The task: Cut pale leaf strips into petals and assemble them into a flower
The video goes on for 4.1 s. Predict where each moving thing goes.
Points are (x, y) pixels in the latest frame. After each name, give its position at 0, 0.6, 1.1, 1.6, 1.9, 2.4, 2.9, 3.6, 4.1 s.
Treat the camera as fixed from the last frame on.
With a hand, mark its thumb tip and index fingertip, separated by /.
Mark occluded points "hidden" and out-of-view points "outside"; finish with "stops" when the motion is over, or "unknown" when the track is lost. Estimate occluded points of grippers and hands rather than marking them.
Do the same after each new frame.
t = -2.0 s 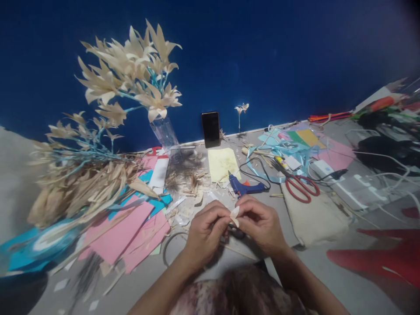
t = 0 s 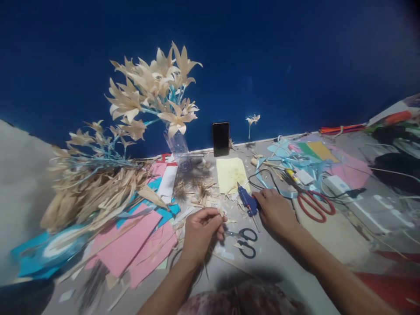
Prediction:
small pale leaf flower on a thin stem: (224, 218) (219, 210) (223, 212) (221, 214) (221, 214) (219, 211) (219, 213) (217, 217) (203, 205)
blue hot glue gun: (247, 200) (253, 207) (259, 216) (258, 218) (257, 219) (269, 208) (261, 201) stops
left hand: (223, 216)/(218, 218) (219, 210)/(216, 212) (223, 213)/(222, 215) (226, 213)/(221, 218) (226, 213)/(221, 218) (225, 211)/(220, 216) (226, 217)/(222, 217) (222, 217)/(221, 224) (207, 208)/(207, 217)

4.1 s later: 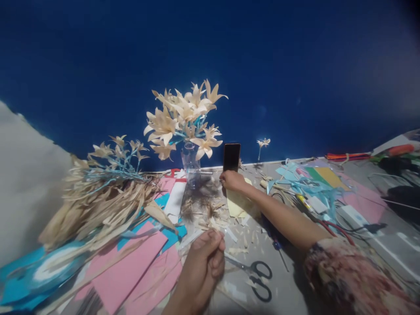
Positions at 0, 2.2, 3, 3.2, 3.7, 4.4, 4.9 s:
small pale leaf flower on a thin stem: (217, 230) (213, 228) (238, 264) (246, 279) (260, 277) (254, 269) (254, 269)
pale leaf petal: hidden hidden (260, 235) (266, 273) (267, 274) (258, 270) (256, 267)
left hand: (223, 234)/(220, 244) (216, 231)/(215, 242) (250, 274)/(243, 273) (259, 299)/(249, 289) (265, 279)/(261, 287) (262, 273)/(259, 284) (265, 276)/(259, 287)
right hand: (220, 183)/(221, 178) (202, 174)/(201, 166) (276, 249)/(269, 245) (276, 278)/(270, 272) (275, 272)/(274, 281) (263, 265)/(257, 269) (260, 268)/(259, 270)

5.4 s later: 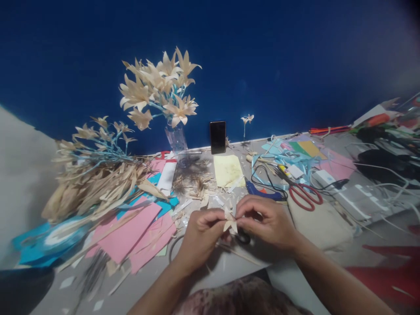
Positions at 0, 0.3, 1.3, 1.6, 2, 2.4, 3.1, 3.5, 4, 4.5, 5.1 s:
small pale leaf flower on a thin stem: (230, 221) (234, 228) (225, 206) (223, 207) (223, 211) (223, 207) (226, 208) (226, 206) (228, 208) stops
left hand: (233, 221)/(235, 234) (235, 222)/(242, 232) (225, 210)/(225, 217) (219, 209)/(219, 216) (221, 211)/(222, 219) (219, 209)/(219, 216) (218, 210)/(221, 215) (224, 210)/(223, 216) (231, 216)/(226, 209) (230, 212)/(227, 214) (230, 214)/(224, 217)
right hand: (235, 220)/(239, 223) (238, 222)/(240, 225) (230, 208)/(228, 209) (230, 208)/(225, 207) (229, 211)/(222, 211) (230, 207)/(223, 206) (232, 201)/(227, 208) (231, 199)/(229, 208) (230, 201)/(230, 209) (230, 203)/(230, 211) (235, 200)/(232, 208)

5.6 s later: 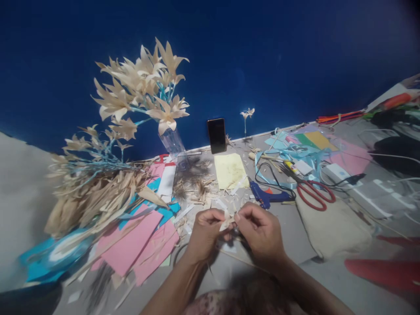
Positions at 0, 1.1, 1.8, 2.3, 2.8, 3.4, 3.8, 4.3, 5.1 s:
small pale leaf flower on a thin stem: (228, 222) (229, 215) (229, 215) (229, 219) (228, 215) (224, 212) (239, 222) (243, 230) (230, 223)
left hand: (235, 224)/(226, 226) (231, 216)/(227, 223) (232, 219)/(227, 223) (229, 219)/(229, 225) (232, 218)/(227, 223) (229, 215)/(227, 216) (239, 227)/(241, 233) (240, 230)/(244, 244) (227, 222)/(236, 225)
right hand: (238, 215)/(240, 228) (255, 205)/(255, 221) (235, 219)/(231, 223) (235, 219)/(230, 221) (247, 217)/(252, 222) (248, 207)/(246, 221) (239, 212)/(240, 215) (242, 223)/(243, 225) (256, 188)/(264, 206)

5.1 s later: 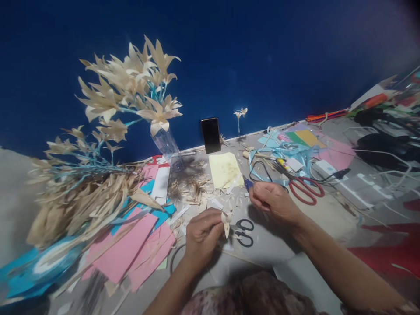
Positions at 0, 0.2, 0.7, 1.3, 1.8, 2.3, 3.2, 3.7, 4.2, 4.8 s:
small pale leaf flower on a thin stem: (226, 222) (225, 224) (217, 214) (220, 208) (218, 210) (219, 211) (221, 213) stops
left hand: (224, 221)/(232, 223) (225, 220)/(230, 225) (223, 215)/(223, 219) (221, 211)/(223, 216) (223, 213)/(223, 215) (223, 212)/(223, 213) (224, 216)/(226, 220) (223, 215)/(224, 221) (225, 216)/(220, 213) (226, 217)/(220, 220)
right hand: (250, 187)/(258, 203) (251, 199)/(259, 200) (228, 179)/(234, 194) (223, 192)/(223, 203) (220, 201)/(227, 204) (218, 202)/(225, 206) (221, 200)/(224, 209) (224, 212)/(225, 213) stops

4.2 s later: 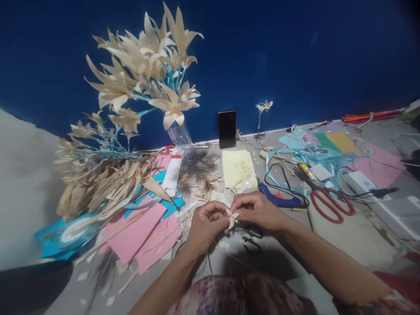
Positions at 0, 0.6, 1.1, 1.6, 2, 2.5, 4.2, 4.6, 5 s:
small pale leaf flower on a thin stem: (232, 217) (233, 215) (236, 215) (234, 213) (230, 210) (227, 207) (138, 216) (141, 210) (180, 199)
left hand: (234, 219)/(229, 215) (235, 223)/(228, 223) (234, 219)/(232, 220) (230, 214)/(228, 216) (226, 209)/(225, 210) (226, 207)/(226, 216) (141, 217)/(148, 228) (142, 213)/(147, 226) (183, 204)/(183, 204)
right hand: (232, 215)/(231, 217) (233, 217)/(232, 216) (236, 207)/(242, 213) (236, 207)/(241, 212) (233, 208)/(239, 214) (233, 205)/(236, 211) (221, 165)/(222, 168) (210, 161)/(212, 159) (215, 179)/(224, 189)

